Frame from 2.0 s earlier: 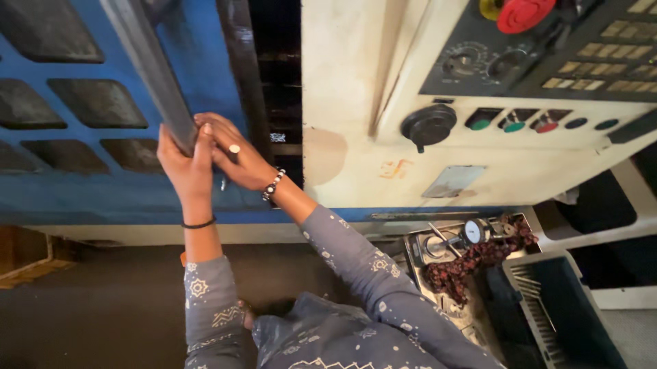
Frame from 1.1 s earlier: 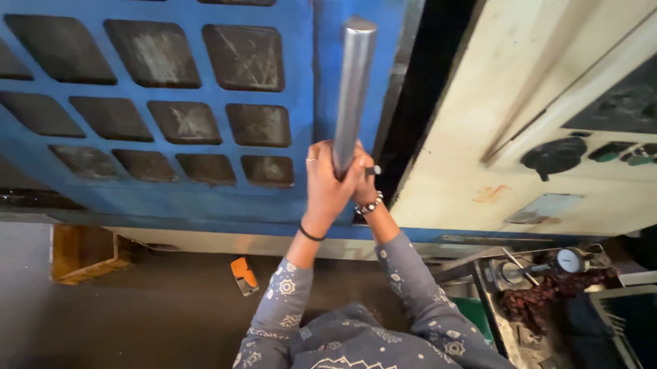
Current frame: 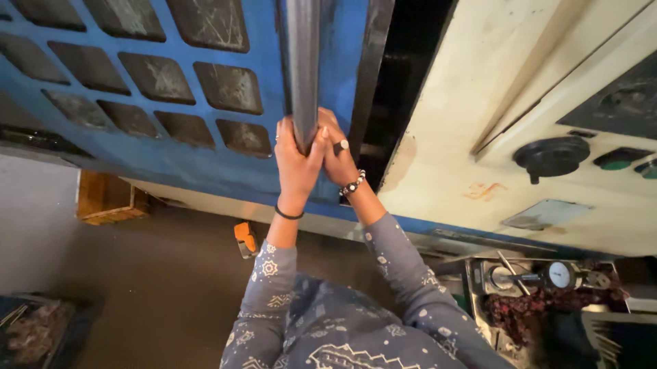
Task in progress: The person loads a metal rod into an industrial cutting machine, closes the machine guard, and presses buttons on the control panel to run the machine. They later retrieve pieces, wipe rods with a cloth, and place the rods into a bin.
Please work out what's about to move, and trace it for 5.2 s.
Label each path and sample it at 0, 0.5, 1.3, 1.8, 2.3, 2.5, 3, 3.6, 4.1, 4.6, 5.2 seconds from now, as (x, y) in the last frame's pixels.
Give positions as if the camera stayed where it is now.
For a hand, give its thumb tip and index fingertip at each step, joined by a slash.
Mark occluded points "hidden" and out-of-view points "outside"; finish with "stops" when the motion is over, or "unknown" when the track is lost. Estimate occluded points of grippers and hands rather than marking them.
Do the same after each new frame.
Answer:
blue sliding machine door with windows: (205, 92) (207, 119) (206, 115) (207, 117) stops
metal rod: (340, 149) (336, 141) (328, 142) (330, 145) stops

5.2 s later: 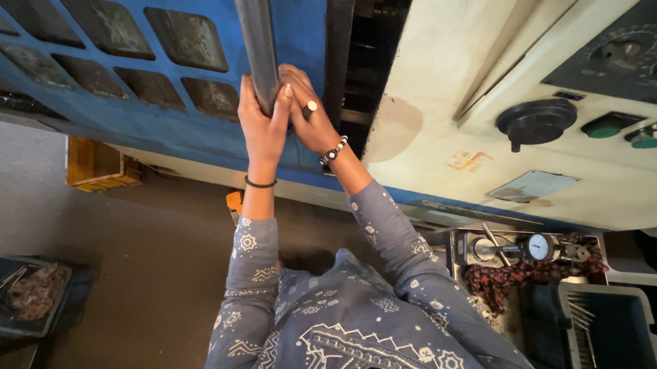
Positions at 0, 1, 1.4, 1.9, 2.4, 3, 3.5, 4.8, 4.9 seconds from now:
blue sliding machine door with windows: (172, 72) (179, 64) (222, 57) (225, 52) (225, 48) (222, 44) (211, 40) (79, 23) (75, 18)
metal rod: (309, 110) (302, 113) (295, 120) (297, 122) (297, 121) (301, 129) (290, 133) (300, 171) (308, 172)
left hand: (288, 86)/(271, 80) (282, 89)/(262, 80) (281, 93)/(261, 81) (283, 97)/(261, 84) (283, 96)/(262, 83) (280, 97)/(262, 89) (268, 93)/(253, 87) (192, 85)/(167, 72) (186, 85)/(160, 72)
right hand: (284, 93)/(275, 84) (281, 100)/(272, 84) (277, 104)/(269, 80) (277, 106)/(270, 85) (276, 105)/(270, 84) (279, 110)/(271, 89) (266, 121)/(263, 84) (306, 133)/(298, 135) (315, 138)/(303, 143)

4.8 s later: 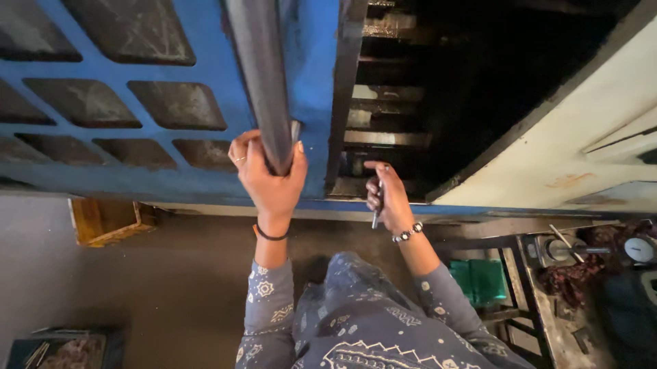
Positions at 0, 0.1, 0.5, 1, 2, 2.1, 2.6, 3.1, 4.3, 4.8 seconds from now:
blue sliding machine door with windows: (185, 103) (181, 96) (151, 64) (135, 32) (106, 44) (112, 60) (89, 77) (85, 77) (77, 92) (93, 68)
metal rod: (378, 203) (383, 201) (376, 182) (339, 164) hidden hidden (279, 66) (251, 40) (255, 48) (254, 40)
machined metal rod: hidden hidden hidden hidden (251, 30) (251, 30) (251, 30) (259, 57) (276, 89) (277, 84)
left hand: (299, 145)/(275, 137) (292, 146)/(267, 138) (251, 149)/(229, 142) (220, 160)/(210, 164) (159, 174)/(145, 181) (157, 178)/(142, 186) (148, 188)/(128, 195) (147, 189)/(128, 196) (156, 208)/(122, 221) (149, 181)/(139, 188)
right hand: (381, 165)/(367, 166) (387, 167)/(370, 173) (370, 154)/(362, 153) (332, 128)/(332, 134) (263, 25)/(253, 32) (278, 28)/(266, 31) (300, 29)/(276, 43) (270, 16)/(251, 26) (260, 83)/(273, 58) (261, 70)/(263, 72)

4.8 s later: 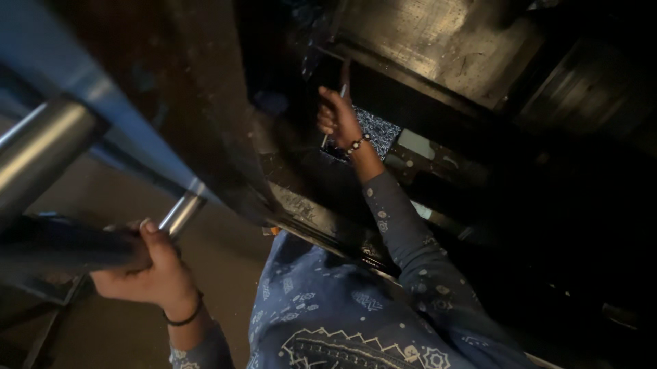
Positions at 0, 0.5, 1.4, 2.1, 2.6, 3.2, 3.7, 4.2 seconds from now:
blue sliding machine door with windows: (103, 123) (115, 123) (200, 129) hidden hidden (330, 250) stops
machined metal rod: (334, 118) (336, 116) (443, 305) outside outside outside outside outside
left hand: (146, 221)/(132, 226) (154, 221)/(141, 230) (163, 156)/(107, 162) unknown
right hand: (324, 90)/(326, 90) (327, 88)/(331, 98) (454, 268)/(441, 254) unknown

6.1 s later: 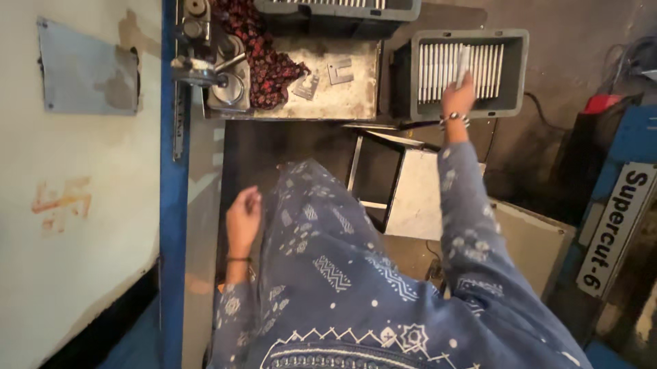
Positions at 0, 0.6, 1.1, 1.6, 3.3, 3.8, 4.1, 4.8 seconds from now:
machined metal rod: (462, 66) (450, 83) hidden hidden hidden hidden hidden hidden
left hand: (261, 190)/(256, 181) (252, 231)/(247, 222) (310, 286)/(312, 278) outside unknown
right hand: (461, 59)/(464, 46) (428, 82)/(449, 66) (322, 287)/(320, 275) outside outside outside outside outside

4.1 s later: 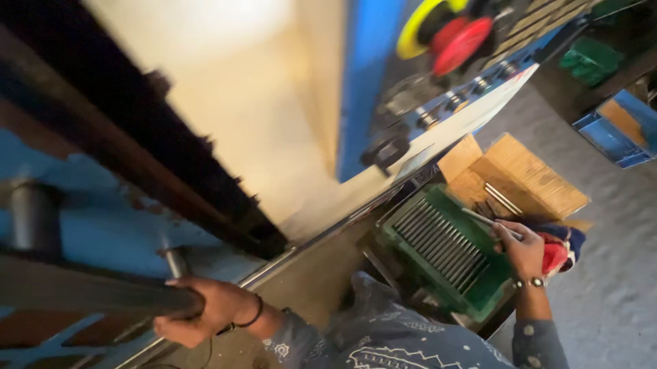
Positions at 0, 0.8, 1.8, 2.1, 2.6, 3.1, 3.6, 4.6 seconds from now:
worn blue sliding machine door with steel handle: (92, 256) outside outside outside outside outside outside outside
steel rod: (491, 223) (274, 280) (44, 244) (66, 215) (56, 220) (8, 218) (14, 213) hidden
machined steel rod: hidden hidden outside (35, 202) (24, 213) (22, 234) (26, 237) (370, 226)
left hand: (165, 282)/(169, 300) outside outside outside outside outside outside outside
right hand: (497, 225)/(496, 223) (260, 260)/(255, 253) outside (52, 172)/(33, 180) (37, 176)/(26, 200) outside/(21, 196) (1, 255)/(34, 195) (355, 200)/(350, 210)

